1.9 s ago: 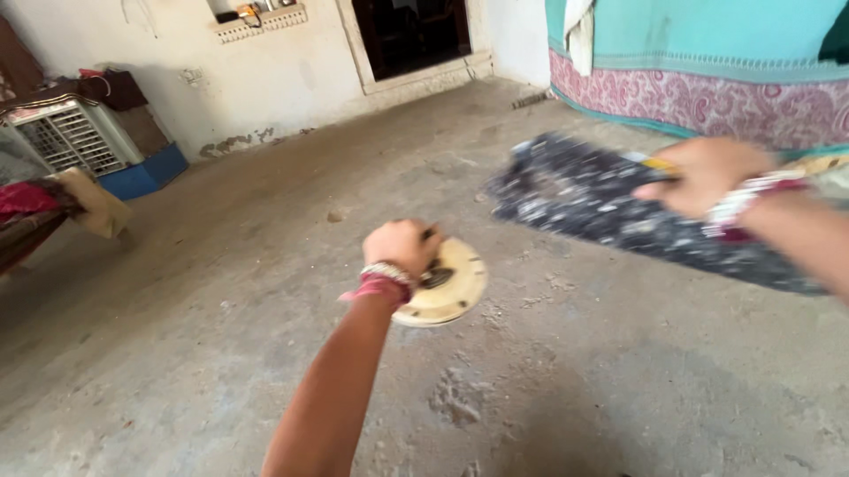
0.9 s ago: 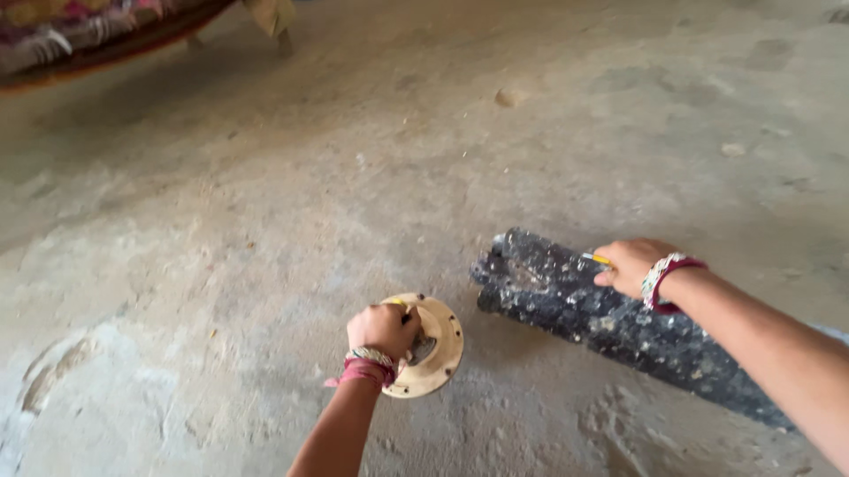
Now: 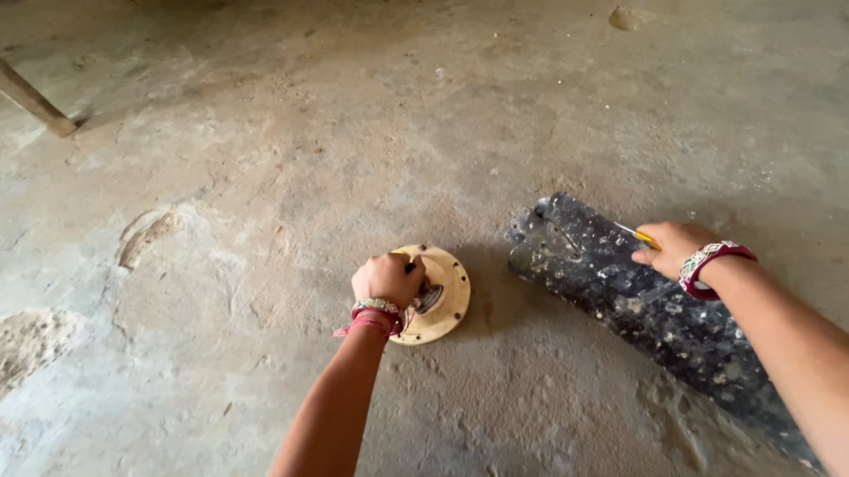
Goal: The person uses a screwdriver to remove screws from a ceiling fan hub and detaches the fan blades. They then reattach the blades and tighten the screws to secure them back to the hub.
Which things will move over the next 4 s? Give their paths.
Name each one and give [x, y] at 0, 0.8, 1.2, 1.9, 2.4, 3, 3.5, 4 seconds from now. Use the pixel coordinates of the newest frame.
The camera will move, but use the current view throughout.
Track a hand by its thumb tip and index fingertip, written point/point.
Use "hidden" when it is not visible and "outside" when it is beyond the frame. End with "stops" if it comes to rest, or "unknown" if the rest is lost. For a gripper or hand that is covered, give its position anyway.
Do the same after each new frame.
cream round fan hub: [423, 294] [425, 283] [417, 296] [417, 296] [417, 296] [417, 296] [411, 296] [405, 309]
black speckled fan blade: [657, 311] [628, 293] [685, 344] stops
stack of black speckled fan blades: [650, 322] [622, 303] [682, 352] stops
yellow screwdriver: [643, 238] [636, 248] [642, 235] [641, 362] [540, 348] [557, 359] [589, 317] [646, 307]
small dark screws: hidden hidden hidden hidden hidden [547, 351] [560, 338] [566, 335]
left hand: [421, 259]/[408, 274] [424, 247]/[413, 261] [418, 221]/[391, 231] [356, 319]/[345, 317] [489, 295]/[487, 307] [495, 289]/[495, 284] [402, 277]/[397, 260] [386, 291]/[395, 276]
right hand: [636, 256]/[640, 241] [624, 260]/[631, 256] [633, 249]/[640, 244] [636, 378]/[639, 359] [544, 311]/[532, 309] [560, 327]/[546, 328] [582, 316]/[576, 316] [633, 311]/[619, 313]

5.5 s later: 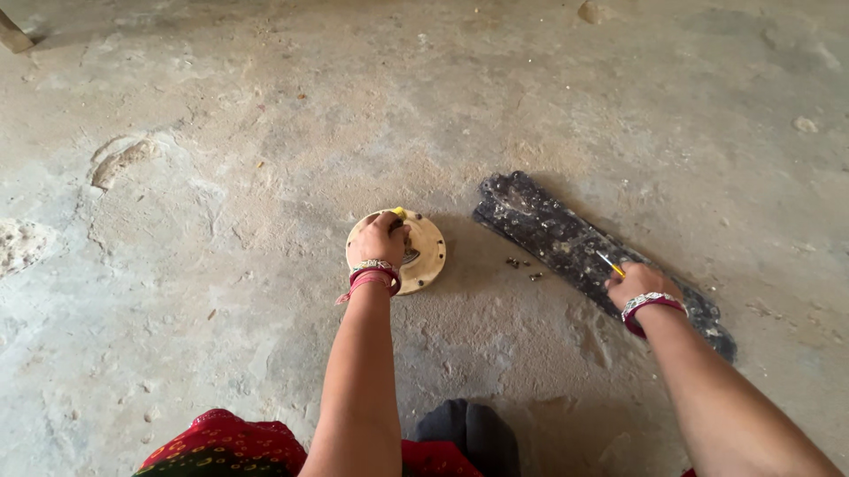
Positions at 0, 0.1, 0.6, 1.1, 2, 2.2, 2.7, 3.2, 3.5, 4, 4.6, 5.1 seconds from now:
cream round fan hub: [398, 252] [399, 250] [430, 241] [448, 240] stops
black speckled fan blade: [600, 260] [602, 259] [593, 255] [588, 259] [595, 258] [589, 263] [593, 262] [597, 260] [595, 260] [613, 272] [618, 314] [599, 324]
stack of black speckled fan blades: [597, 266] [599, 265] [591, 259] [585, 260] [598, 247] stops
yellow screwdriver: [616, 268] [619, 268] [631, 268] [639, 261] [602, 251] [621, 248] [605, 251] [588, 244] [597, 231] [648, 227] [639, 281] [623, 287]
left hand: [405, 227]/[397, 219] [405, 226]/[398, 218] [434, 222]/[434, 216] [452, 220]/[446, 210] [452, 217]/[444, 209] [453, 217]/[445, 209] [452, 218]/[444, 210] [451, 218]/[444, 209] [453, 217]/[445, 209] [453, 216]/[447, 207] [458, 237]/[444, 205] [438, 242]/[445, 203]
right hand: [608, 285]/[617, 281] [609, 286]/[619, 282] [620, 288]/[631, 277] [615, 283]/[642, 266] [582, 294]/[611, 233] [596, 279]/[626, 232] [581, 290]/[615, 252] [569, 291]/[598, 228] [574, 281]/[606, 234] [638, 240]/[645, 238] [627, 294]/[636, 299] [614, 303]/[617, 304]

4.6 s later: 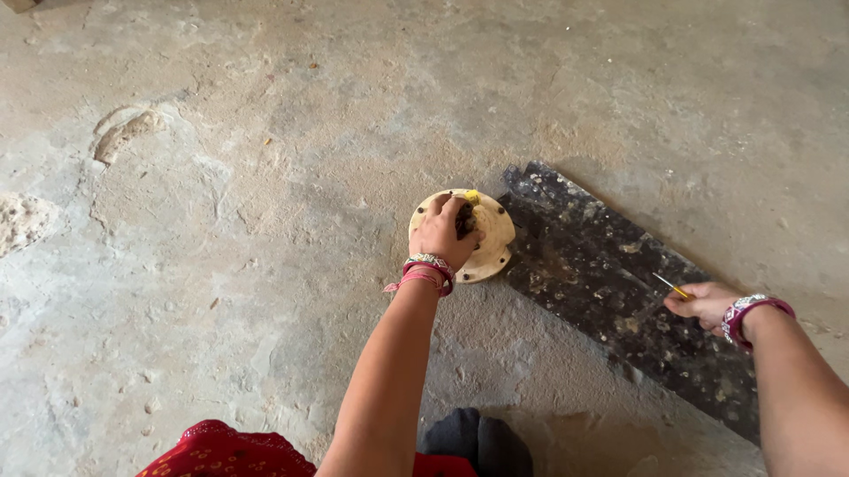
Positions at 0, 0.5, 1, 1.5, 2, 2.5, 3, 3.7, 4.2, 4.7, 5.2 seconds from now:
black speckled fan blade: [650, 325] [627, 333] [628, 338] [628, 337] [613, 327] [613, 329] [611, 330] [600, 357] [596, 358] stops
yellow screwdriver: [678, 290] [659, 296] [658, 301] [655, 299] [585, 248] [581, 256] [584, 257] [582, 265] [580, 269] [586, 260] [579, 262]
left hand: [475, 236]/[462, 200] [453, 241]/[463, 197] [468, 244]/[447, 178] [496, 264]/[458, 185] [496, 264]/[460, 185] stops
right hand: [663, 304]/[672, 309] [647, 313]/[650, 314] [643, 316]/[647, 316] [639, 318]/[642, 314] [571, 254]/[581, 259] [568, 262]/[576, 266] [566, 265]/[579, 271] [565, 276]/[579, 287] [565, 280]/[568, 285] [577, 284]/[569, 270] [571, 277]/[571, 268]

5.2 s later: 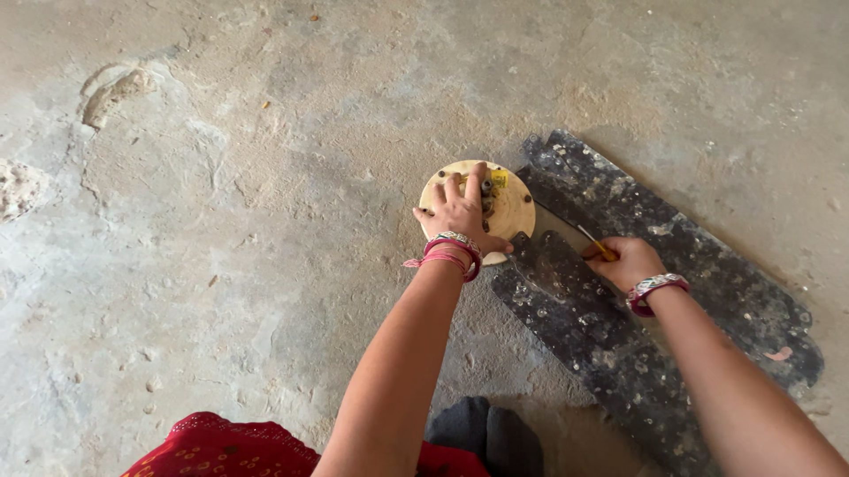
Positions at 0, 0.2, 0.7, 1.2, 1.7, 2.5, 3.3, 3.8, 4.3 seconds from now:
yellow screwdriver: [600, 246] [612, 232] [580, 234] [579, 233] [594, 220] [551, 226] [532, 232] stops
right hand: [590, 262]/[590, 252] [592, 242]/[596, 249] [570, 237]/[582, 242] [570, 238]/[583, 242] [572, 228]/[577, 227] [534, 237]/[533, 229] [527, 240]/[527, 234] stops

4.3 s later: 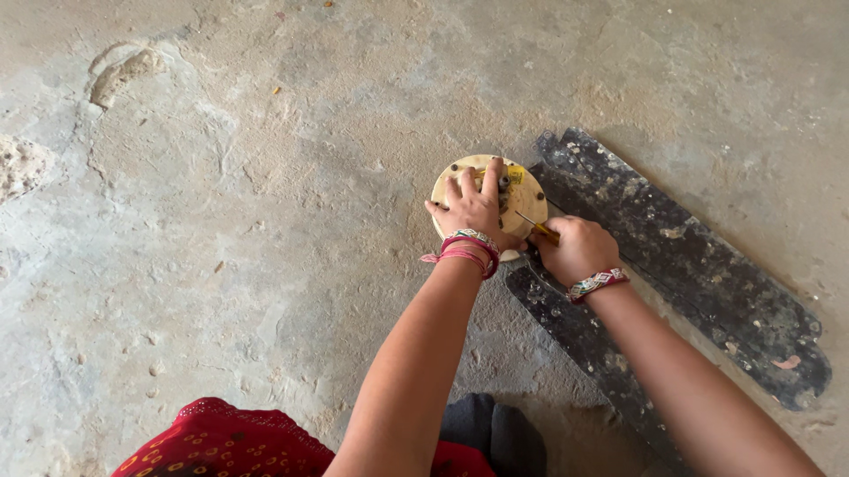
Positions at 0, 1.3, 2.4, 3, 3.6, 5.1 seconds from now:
yellow screwdriver: [541, 229] [543, 226] [585, 217] [579, 216] [577, 215] [565, 216]
right hand: [534, 237]/[544, 234] [543, 237]/[544, 233] [595, 221]/[584, 209] [591, 217]/[574, 207] [591, 216]/[571, 207] [561, 196]/[591, 200]

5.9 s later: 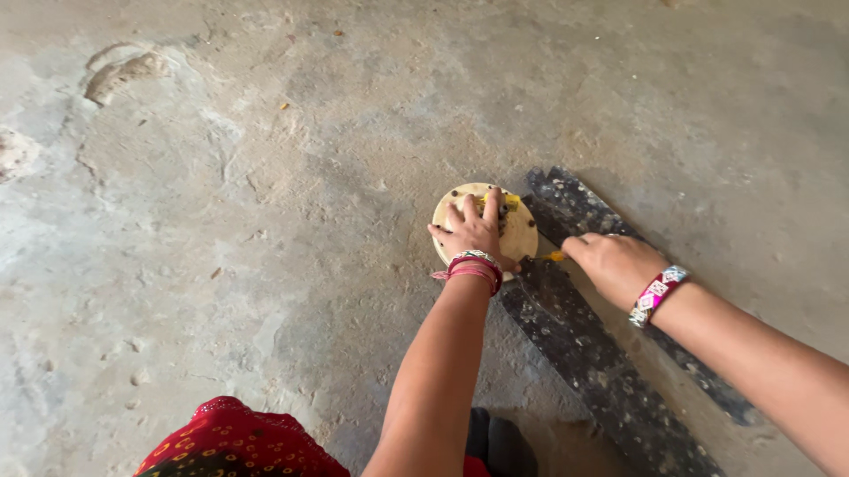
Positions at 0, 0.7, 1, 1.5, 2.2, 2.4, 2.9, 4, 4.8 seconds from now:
yellow screwdriver: [556, 256] [556, 258] [552, 255] [549, 249] [555, 245] stops
right hand: [585, 256]/[575, 249] [574, 250]/[582, 256] [568, 244]/[575, 244] [563, 235]/[573, 237] [570, 233]/[573, 229] [575, 226]/[577, 220] [574, 226]/[568, 217] [570, 228]/[585, 231] [568, 235]/[566, 216]

